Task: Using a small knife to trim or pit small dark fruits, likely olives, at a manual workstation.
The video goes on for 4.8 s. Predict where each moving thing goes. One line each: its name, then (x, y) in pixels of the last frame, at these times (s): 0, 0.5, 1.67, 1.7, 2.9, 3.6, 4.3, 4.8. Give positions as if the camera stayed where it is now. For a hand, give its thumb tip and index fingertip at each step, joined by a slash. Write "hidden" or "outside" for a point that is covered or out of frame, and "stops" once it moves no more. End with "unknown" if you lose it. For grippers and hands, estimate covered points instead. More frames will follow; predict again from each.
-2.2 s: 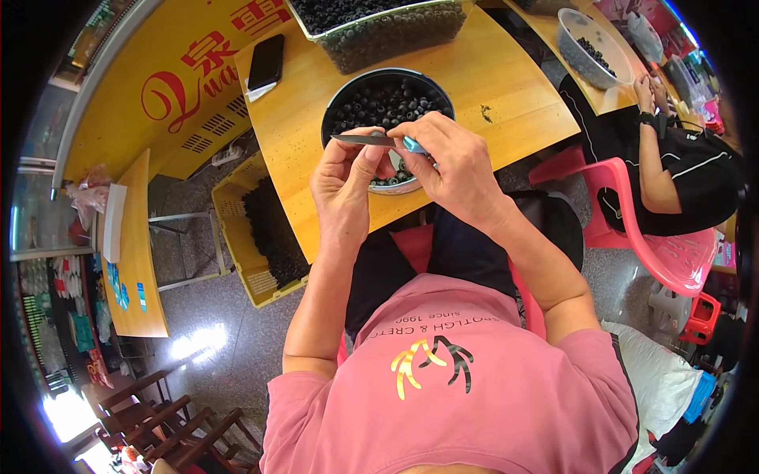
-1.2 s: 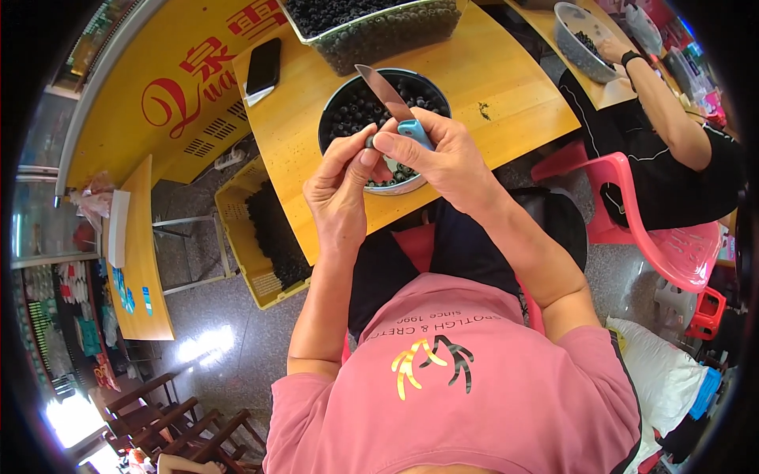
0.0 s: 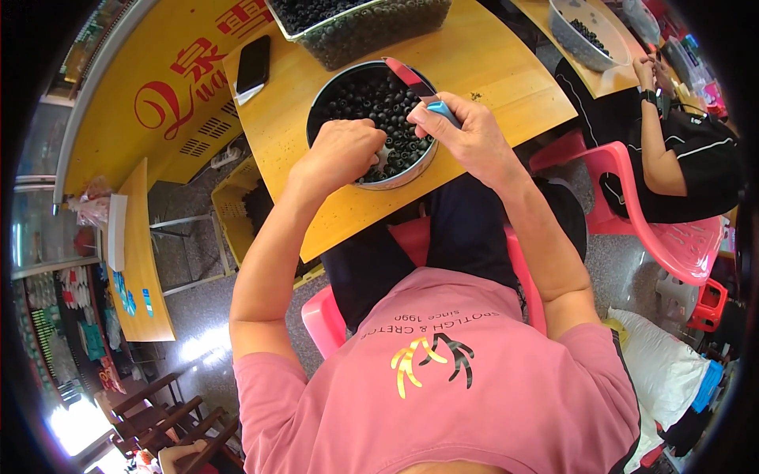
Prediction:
small knife with blue handle: (427, 96) (413, 95) (410, 89) (411, 89) (388, 103) (385, 135) (383, 111) (432, 95)
small dark olive: hidden (382, 108) (383, 120) (383, 120) (363, 133) (366, 132) (363, 149) hidden
left hand: (373, 155)/(370, 150) (379, 117)/(380, 98) (383, 131)/(381, 113) (384, 131)/(382, 115) (357, 142)/(362, 127) (363, 145)/(366, 130) (361, 161)/(361, 142) (248, 176)/(239, 166)
right hand: (418, 115)/(412, 117) (402, 110)/(391, 118) (394, 114)/(391, 114) (394, 114)/(392, 114) (384, 127)/(381, 119) (401, 134)/(396, 117) (368, 134)/(368, 139) (416, 110)/(413, 115)

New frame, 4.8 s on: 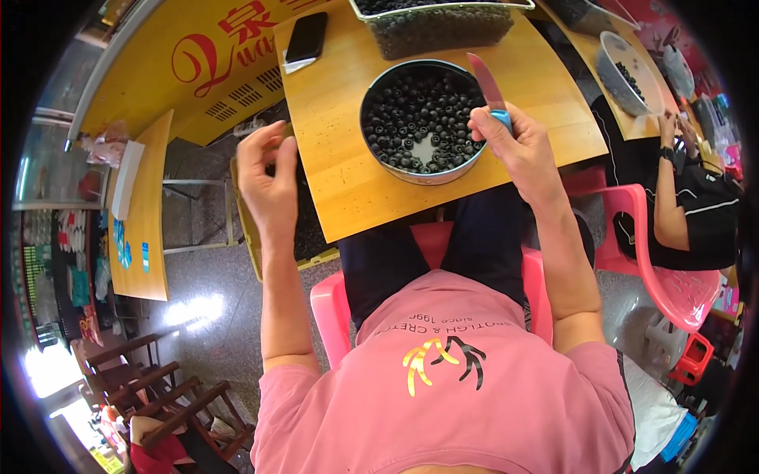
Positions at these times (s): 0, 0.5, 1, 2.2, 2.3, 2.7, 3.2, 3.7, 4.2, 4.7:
small knife with blue handle: (496, 104) (511, 112) (476, 109) (482, 103) (483, 103) (465, 122) (453, 124) (466, 104) (465, 106) (445, 134)
left hand: (292, 141)/(285, 129) (419, 138)/(417, 130) (428, 121)/(433, 114) (449, 132)/(444, 116) (450, 133)/(448, 119) (432, 124)/(428, 111) (437, 125)/(439, 113) (430, 132)/(432, 115) (436, 138)/(433, 120) (428, 137)/(425, 127)
right hand: (480, 115)/(473, 118) (496, 122)/(488, 125) (460, 133)/(459, 125) (461, 114)/(454, 120) (463, 113)/(456, 123) (463, 124)/(465, 119) (466, 129)/(463, 112) (461, 118)/(460, 115) (452, 125)/(449, 128) (456, 140)/(455, 129)

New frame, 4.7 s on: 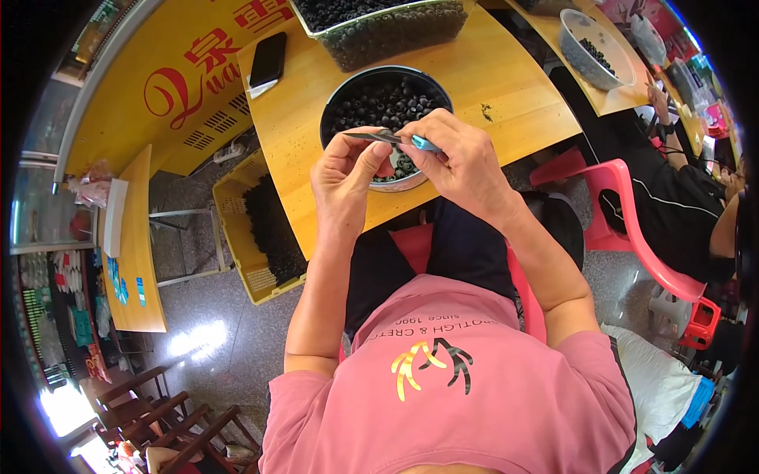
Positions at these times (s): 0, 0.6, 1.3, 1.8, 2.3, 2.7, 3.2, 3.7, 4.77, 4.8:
small knife with blue handle: (401, 140) (436, 116) (452, 114) (425, 111) (434, 106) (437, 102) (407, 132) (406, 133) (414, 111) (413, 111)
small dark olive: (385, 135) (233, 153) hidden hidden hidden hidden hidden hidden hidden hidden
small dark olive: hidden hidden hidden (395, 126) (405, 133) (402, 132) (392, 129) (392, 128) (390, 140) (389, 140)
left hand: (384, 145)/(382, 136) (244, 168)/(225, 159) (391, 143)/(391, 129) (392, 134)/(393, 125) (408, 146)/(403, 136) (402, 141)/(401, 131) (393, 138)/(392, 128) (392, 138)/(390, 125) (389, 149)/(387, 136) (388, 149)/(386, 136)
right hand: (412, 144)/(411, 133) (440, 123)/(440, 117) (450, 126)/(447, 120) (412, 133)/(411, 135) (416, 122)/(409, 121) (420, 120)/(410, 122) (417, 138)/(418, 123) (419, 136)/(416, 120) (401, 129)/(401, 135) (399, 130)/(401, 136)

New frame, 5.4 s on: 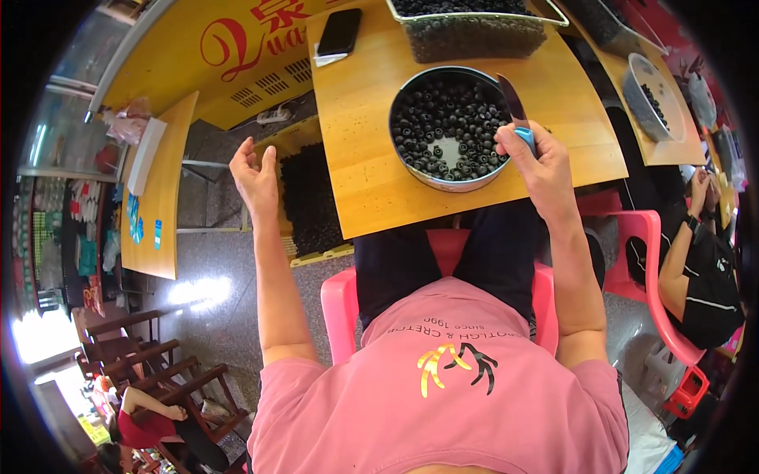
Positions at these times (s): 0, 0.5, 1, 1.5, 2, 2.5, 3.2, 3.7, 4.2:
small knife with blue handle: (521, 123) (522, 125) (515, 122) (506, 119) (510, 114) (497, 117) (498, 113) (498, 118) (518, 125)
small dark olive: hidden hidden hidden (477, 120) (478, 127) (469, 133) (461, 131) (442, 134) hidden
left hand: (267, 146)/(253, 139) (433, 142)/(432, 136) (475, 114)/(473, 111) (465, 118)/(466, 113) (478, 136)/(479, 126) (469, 144)/(469, 130) (459, 141)/(459, 132) (438, 143)/(440, 130) (257, 165)/(243, 152)
right hand: (503, 132)/(499, 132) (508, 136)/(504, 136) (500, 134)/(497, 126) (484, 133)/(484, 122) (489, 132)/(485, 126) (482, 133)/(479, 132) (479, 133)/(473, 130) (483, 137)/(477, 127) (503, 137)/(498, 129)

